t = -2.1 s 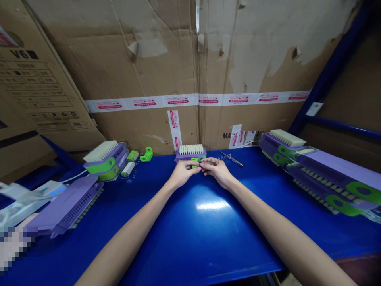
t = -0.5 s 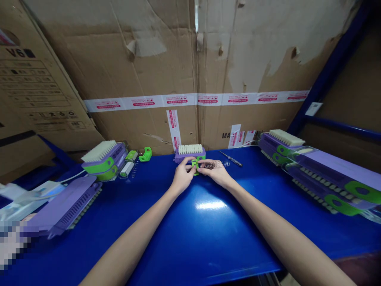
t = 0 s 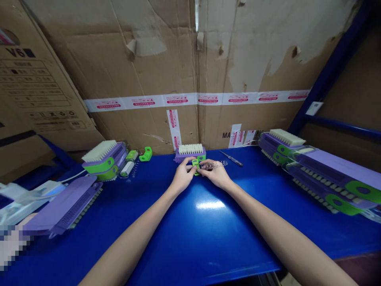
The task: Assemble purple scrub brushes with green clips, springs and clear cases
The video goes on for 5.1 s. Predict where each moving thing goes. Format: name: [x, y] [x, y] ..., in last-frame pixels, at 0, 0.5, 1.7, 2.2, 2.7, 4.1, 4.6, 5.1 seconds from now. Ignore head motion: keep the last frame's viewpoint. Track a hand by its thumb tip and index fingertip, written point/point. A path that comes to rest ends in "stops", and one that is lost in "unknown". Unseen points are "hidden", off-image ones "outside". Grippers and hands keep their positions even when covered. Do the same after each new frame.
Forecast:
metal coil spring: [214, 164] [210, 165] [211, 169] [214, 165] [215, 164] [212, 168] [213, 165] [204, 171]

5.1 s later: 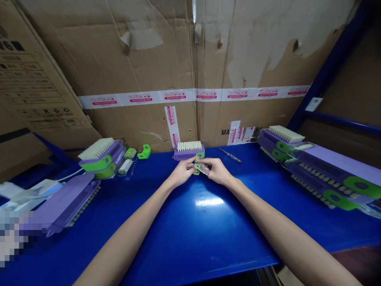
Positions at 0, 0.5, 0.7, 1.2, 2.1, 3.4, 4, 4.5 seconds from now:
metal coil spring: [203, 168] [204, 167] [204, 167] [208, 164] [211, 162] hidden hidden hidden
left hand: [199, 167]/[202, 157] [199, 169]/[203, 158] [201, 169]/[204, 158] [202, 176]/[201, 157] [199, 171]/[196, 156] [192, 165]/[192, 167] [192, 166]/[193, 166] [184, 163]/[179, 151]
right hand: [199, 169]/[193, 163] [204, 170]/[195, 165] [202, 169]/[196, 166] [199, 169]/[198, 166] [195, 164]/[196, 158] [195, 165]/[196, 154] [195, 166]/[198, 151] [197, 164]/[201, 150]

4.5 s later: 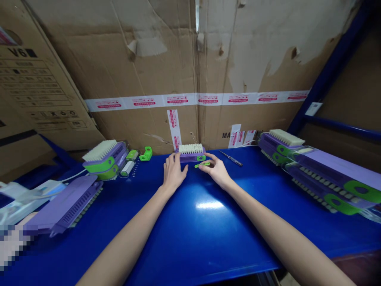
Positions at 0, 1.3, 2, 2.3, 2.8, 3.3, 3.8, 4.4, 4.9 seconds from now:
purple scrub brush: [191, 153] [190, 155] [187, 163] [184, 168] [177, 153] [180, 157] [180, 158] [187, 162] [185, 160]
green slotted clip: [203, 164] [222, 152] [221, 152] [223, 151] [224, 145] [214, 152] [212, 155] [195, 156] [192, 156]
metal coil spring: hidden [209, 157] [207, 148] [208, 148] [207, 146] [199, 154] [196, 154] hidden hidden
left hand: [185, 165]/[181, 153] [190, 170]/[189, 158] [193, 172]/[184, 152] [190, 172]/[177, 162] [180, 162]/[169, 146] [183, 164]/[172, 149] [185, 165]/[174, 149] [193, 167]/[183, 152] [192, 166]/[180, 152]
right hand: [198, 166]/[202, 153] [218, 153]/[225, 143] [218, 153]/[224, 143] [221, 152]/[223, 144] [222, 150]/[224, 136] [214, 158]/[213, 140] [212, 164]/[213, 144] [198, 164]/[196, 152] [194, 164]/[193, 161]

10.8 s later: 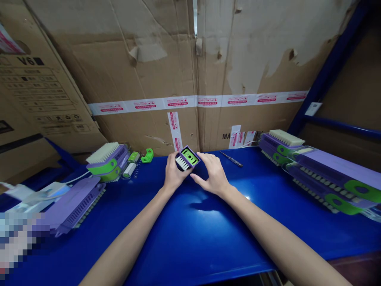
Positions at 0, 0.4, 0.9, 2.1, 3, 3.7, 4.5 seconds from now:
purple scrub brush: [186, 160] [195, 162] [203, 158] [204, 157] [201, 159] stops
white soap block: [130, 170] [130, 170] [130, 170] [167, 163] [172, 164] [158, 158] [164, 153]
clear plastic case: [129, 172] [129, 172] [129, 172] hidden [169, 161] [165, 163] [165, 161]
left hand: [192, 167]/[180, 153] [201, 174]/[193, 159] [165, 159]/[164, 154] [161, 165]/[165, 163] [176, 164]/[171, 157] [166, 154]/[161, 154] [164, 154]/[164, 147]
right hand: [192, 175]/[195, 153] [199, 180]/[200, 149] [206, 173]/[208, 145] [207, 171]/[209, 145] [207, 172]/[207, 146] [207, 171]/[207, 145] [207, 170]/[205, 148]

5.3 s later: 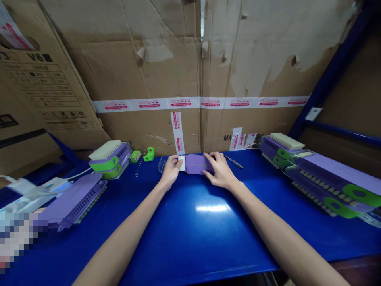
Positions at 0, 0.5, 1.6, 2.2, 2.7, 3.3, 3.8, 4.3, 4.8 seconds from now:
purple scrub brush: [199, 164] [201, 166] [204, 165] [204, 165] [206, 164] [205, 161] [206, 160] [205, 161] [208, 158]
white soap block: [181, 163] [180, 163] [182, 165] [184, 167] [185, 166] [183, 163] [185, 163] [185, 163] [190, 157]
left hand: [184, 157]/[180, 157] [180, 159]/[178, 156] [185, 161]/[180, 158] [189, 166]/[184, 159] [185, 157]/[187, 158] [182, 155]/[188, 159] [183, 154]/[188, 159] [184, 155]/[189, 161] [165, 145]/[167, 164]
right hand: [204, 171]/[203, 152] [204, 171]/[204, 157] [207, 165]/[211, 155] [207, 164]/[211, 157] [209, 163]/[213, 156] [207, 162]/[214, 152] [209, 161]/[215, 152] [208, 162]/[214, 152] [212, 159]/[218, 151]

